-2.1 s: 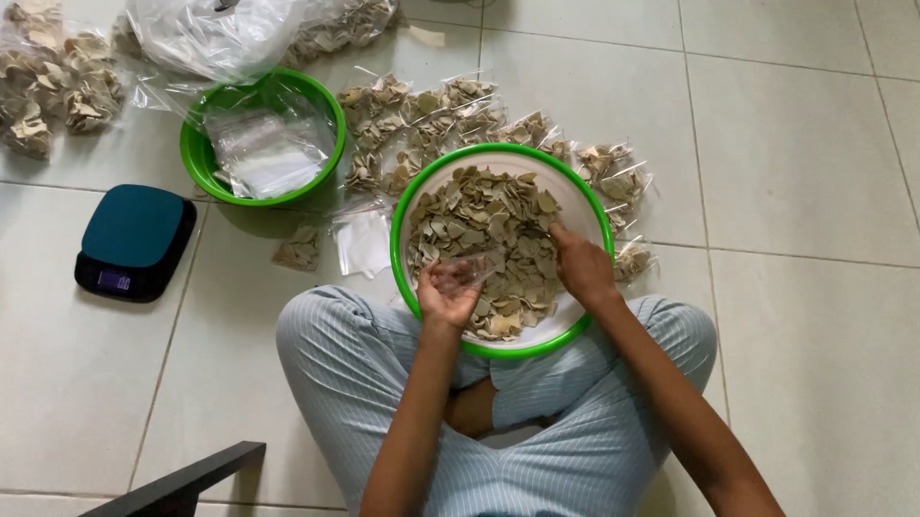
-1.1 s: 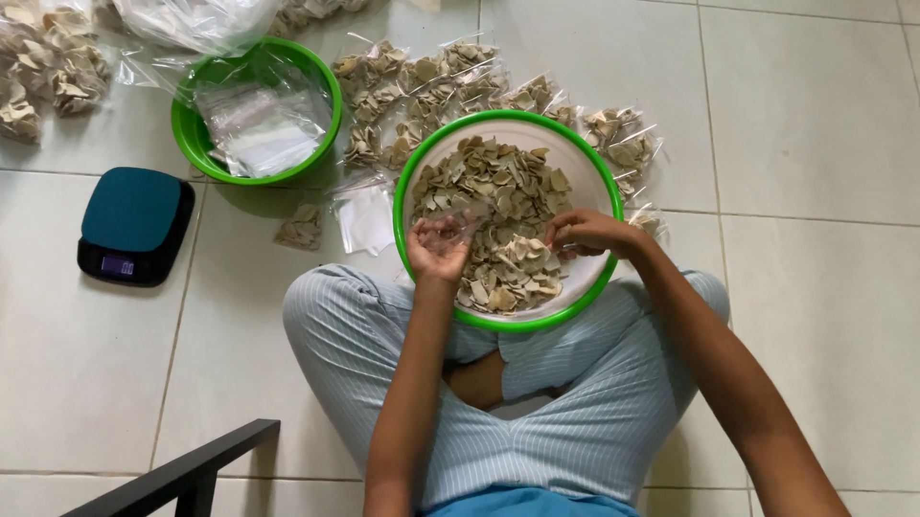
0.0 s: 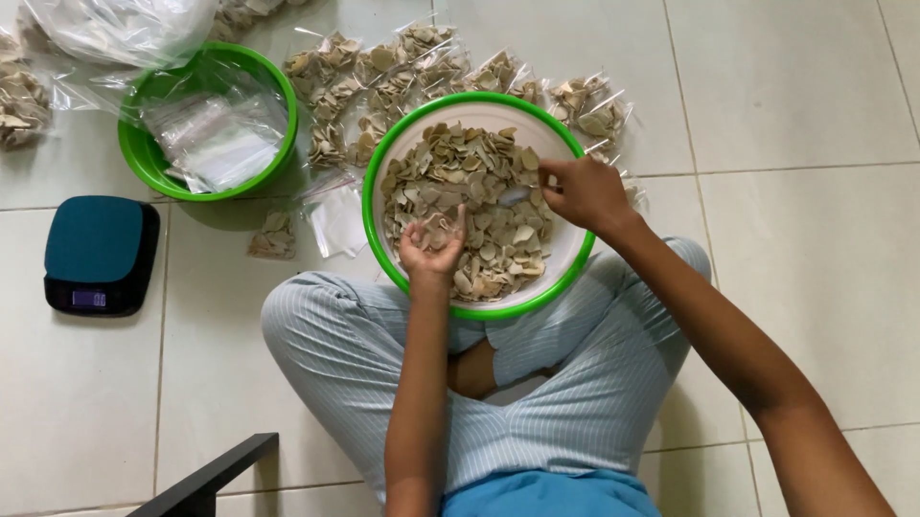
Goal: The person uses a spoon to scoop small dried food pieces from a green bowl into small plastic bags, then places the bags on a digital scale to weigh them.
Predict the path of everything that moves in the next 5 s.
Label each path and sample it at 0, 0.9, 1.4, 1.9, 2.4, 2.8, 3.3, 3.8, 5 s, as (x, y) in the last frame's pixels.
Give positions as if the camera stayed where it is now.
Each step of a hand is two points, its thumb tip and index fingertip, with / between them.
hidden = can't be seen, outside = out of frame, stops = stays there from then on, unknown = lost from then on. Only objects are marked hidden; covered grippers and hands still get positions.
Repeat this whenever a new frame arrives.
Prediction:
small clear plastic bag: (437, 223) (436, 221) (458, 226) (430, 227) (428, 225) (437, 226) (446, 232) (444, 230) (456, 217)
metal spoon: (517, 194) (511, 260) (498, 190) (489, 251) (502, 266) (511, 272) (519, 227) (506, 183) hidden
left hand: (414, 220)/(419, 238) (412, 223)/(418, 242) (434, 224)/(441, 235) (408, 223)/(426, 224) (407, 224)/(426, 225) (417, 224)/(425, 232) (423, 230)/(423, 246) (423, 228)/(436, 234) (433, 212)/(435, 199)
right hand: (543, 189)/(544, 186) (526, 257)/(523, 255) (509, 192)/(501, 192) (521, 257)/(506, 246) (531, 274)/(517, 269) (535, 274)/(527, 276) (540, 230)/(531, 233) (526, 185)/(525, 171) (522, 268)/(517, 258)

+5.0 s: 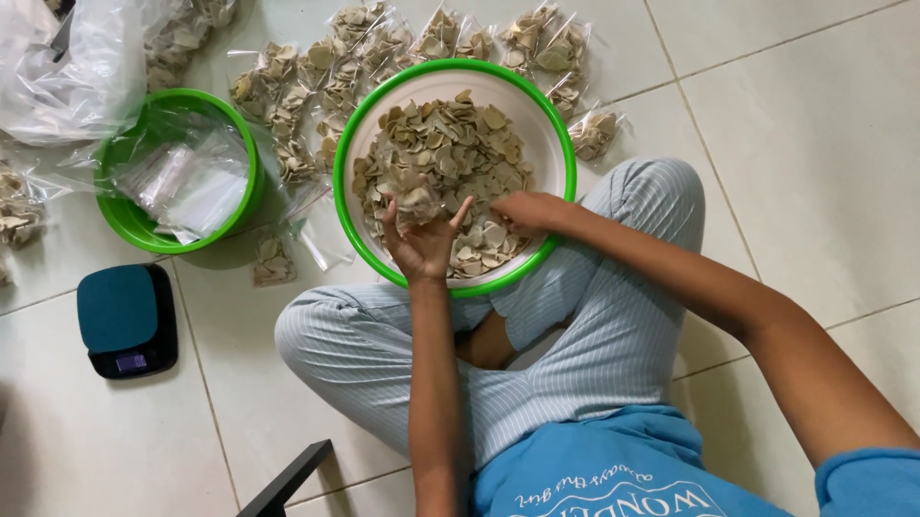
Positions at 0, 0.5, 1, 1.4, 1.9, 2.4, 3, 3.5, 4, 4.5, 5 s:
small clear plastic bag: (415, 200) (419, 205) (427, 206) (437, 193) (448, 189) (486, 149) (452, 186) (436, 186) (427, 191) (438, 190) (422, 186)
metal spoon: hidden (493, 232) (466, 145) (435, 158) (432, 130) (467, 98) (496, 88) (498, 199) (501, 207) (456, 130) (442, 115)
left hand: (390, 201)/(389, 187) (392, 202)/(389, 192) (397, 207)/(400, 198) (406, 200)/(416, 189) (414, 190)/(425, 173) (440, 197)/(435, 161) (438, 201)/(442, 184) (445, 199)/(421, 181) (427, 202)/(414, 190) (440, 203)/(426, 188) (429, 205)/(408, 192)
right hand: (508, 228)/(501, 219) (502, 233)/(501, 238) (485, 138)/(486, 148) (457, 140)/(463, 148) (452, 151)/(458, 150) (495, 132)/(500, 140) (514, 117)/(504, 122) (511, 200)/(518, 197) (511, 203)/(518, 208) (490, 106)/(489, 126) (495, 134)/(486, 126)

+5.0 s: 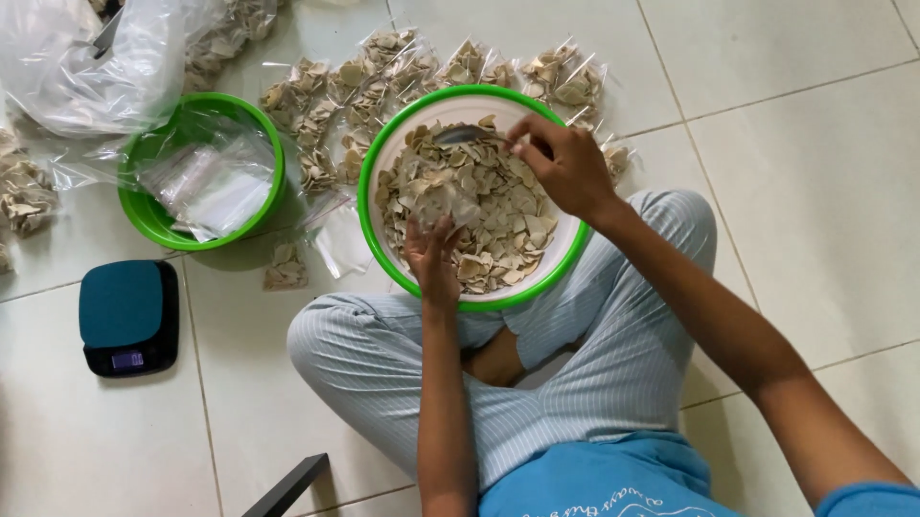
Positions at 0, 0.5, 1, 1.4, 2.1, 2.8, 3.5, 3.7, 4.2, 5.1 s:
small clear plastic bag: (440, 201) (211, 257) (99, 296) (115, 295) (95, 293) (98, 293) (106, 293) (103, 293) (103, 293) (84, 297)
metal spoon: (469, 135) (466, 256) (462, 256) (463, 255) (474, 260) (470, 260) stops
left hand: (445, 219)/(425, 206) (216, 260)/(168, 264) (90, 290)/(76, 302) (101, 294)/(93, 306) (119, 283)/(100, 283) (117, 271)/(92, 277) (128, 272)/(59, 338) (123, 269)/(51, 339) (112, 274)/(58, 334) (108, 298)/(79, 307)
right hand: (516, 156)/(508, 148) (496, 263)/(495, 252) (493, 262)/(489, 254) (498, 261)/(494, 255) stops

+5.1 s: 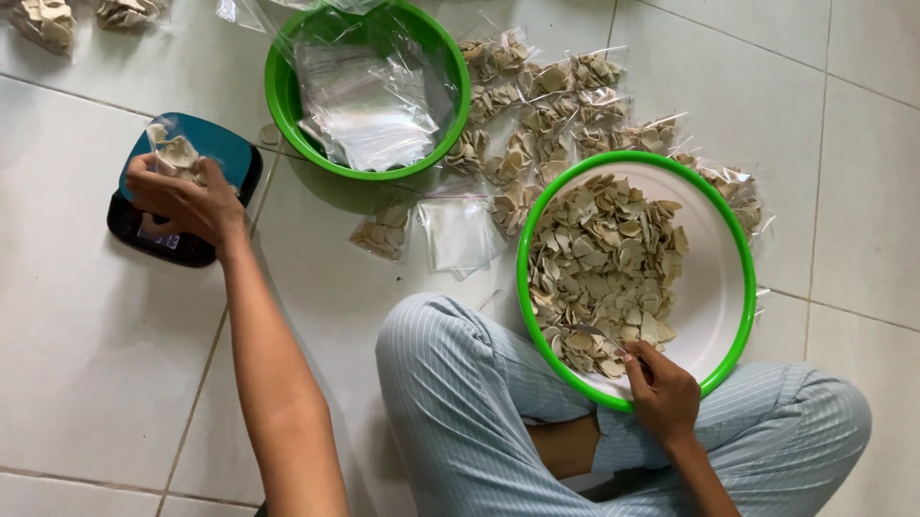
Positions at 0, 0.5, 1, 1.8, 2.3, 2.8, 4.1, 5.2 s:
small clear plastic bag: (175, 157) (322, 116) (597, 253) (640, 292) (651, 298) (653, 301) (655, 304) (664, 312)
metal spoon: (592, 333) (622, 332) (703, 279) (765, 326) (759, 318) (771, 326) (795, 329) (747, 331)
left hand: (200, 171)/(164, 164) (339, 138)/(300, 116) (584, 283)/(593, 237) (618, 318)/(636, 280) (622, 321)/(648, 282) (624, 323)/(649, 283) (637, 328)/(654, 282) (652, 332)/(672, 290)
right hand: (630, 358)/(621, 354) (643, 350)/(638, 329) (754, 298)/(751, 289) (813, 333)/(819, 339) (804, 322)/(806, 332) (819, 335)/(819, 340) (837, 333)/(851, 345) (797, 337)/(790, 338)

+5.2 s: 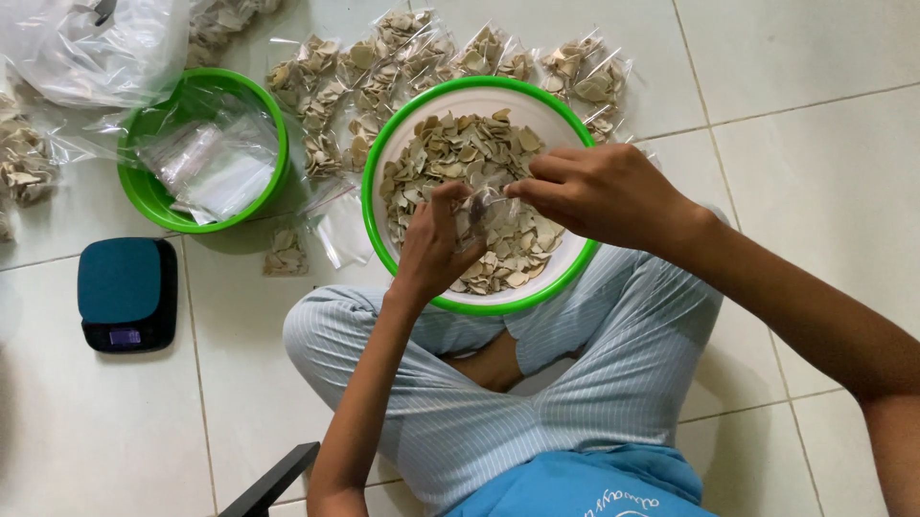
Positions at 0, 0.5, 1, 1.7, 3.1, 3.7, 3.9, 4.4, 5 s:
small clear plastic bag: (476, 215) (475, 213) (476, 212) (488, 215) (256, 212) (96, 266) (94, 263) (98, 266) (84, 273)
metal spoon: (484, 205) (514, 189) (507, 196) (527, 199) (488, 267) stops
left hand: (482, 235)/(465, 195) (480, 237)/(464, 195) (479, 239)/(464, 193) (498, 239)/(474, 192) (289, 201)/(227, 205) (111, 273)/(78, 277) (115, 279)/(81, 272) (123, 264)/(68, 283) (113, 264)/(83, 261)
right hand: (526, 190)/(524, 194) (545, 177)/(560, 183) (536, 185)/(551, 192) (557, 181)/(576, 197) (511, 271)/(517, 271) stops

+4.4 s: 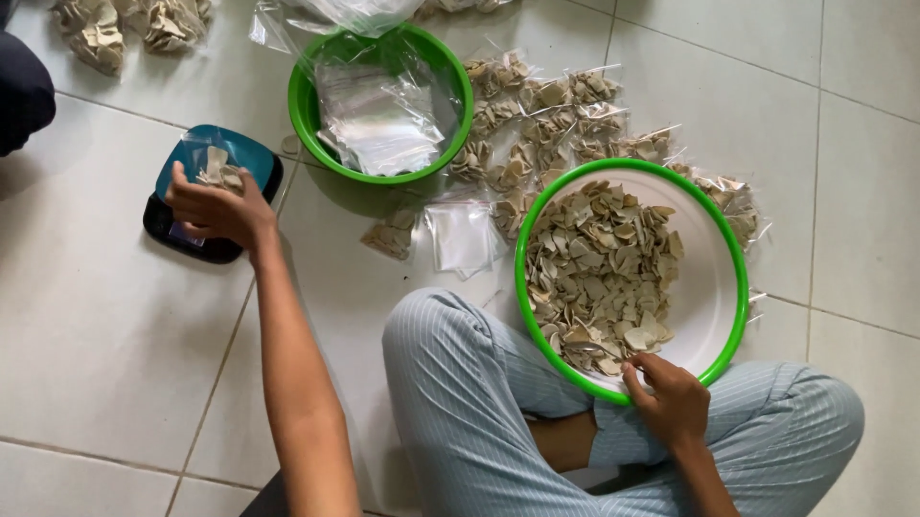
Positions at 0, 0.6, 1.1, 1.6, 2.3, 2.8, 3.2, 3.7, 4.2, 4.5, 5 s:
small clear plastic bag: (216, 165) (218, 171) (215, 167) (215, 168) (518, 240) (573, 267) (594, 285) (588, 291) (590, 291) (581, 291) (580, 293)
metal spoon: (595, 349) (597, 348) (595, 349) (621, 322) (621, 295) (625, 296) (615, 289) (626, 295) (627, 285) (620, 286) (616, 281)
left hand: (237, 174)/(180, 168) (250, 176)/(224, 158) (251, 164)/(162, 175) (246, 190)/(204, 183) (550, 260)/(501, 225) (591, 293)/(560, 252) (611, 308)/(585, 266) (602, 316)/(578, 271) (603, 321)/(579, 273) (596, 319)/(570, 270) (596, 318)/(567, 271)
right hand: (628, 367)/(629, 369) (627, 366)/(627, 369) (625, 365)/(627, 369) (651, 348)/(645, 343) (647, 307)/(643, 303) (656, 302)/(654, 312) (641, 300)/(637, 307) (641, 296)/(630, 302) (629, 288)/(645, 310) (649, 292)/(644, 303) (630, 285)/(632, 295)

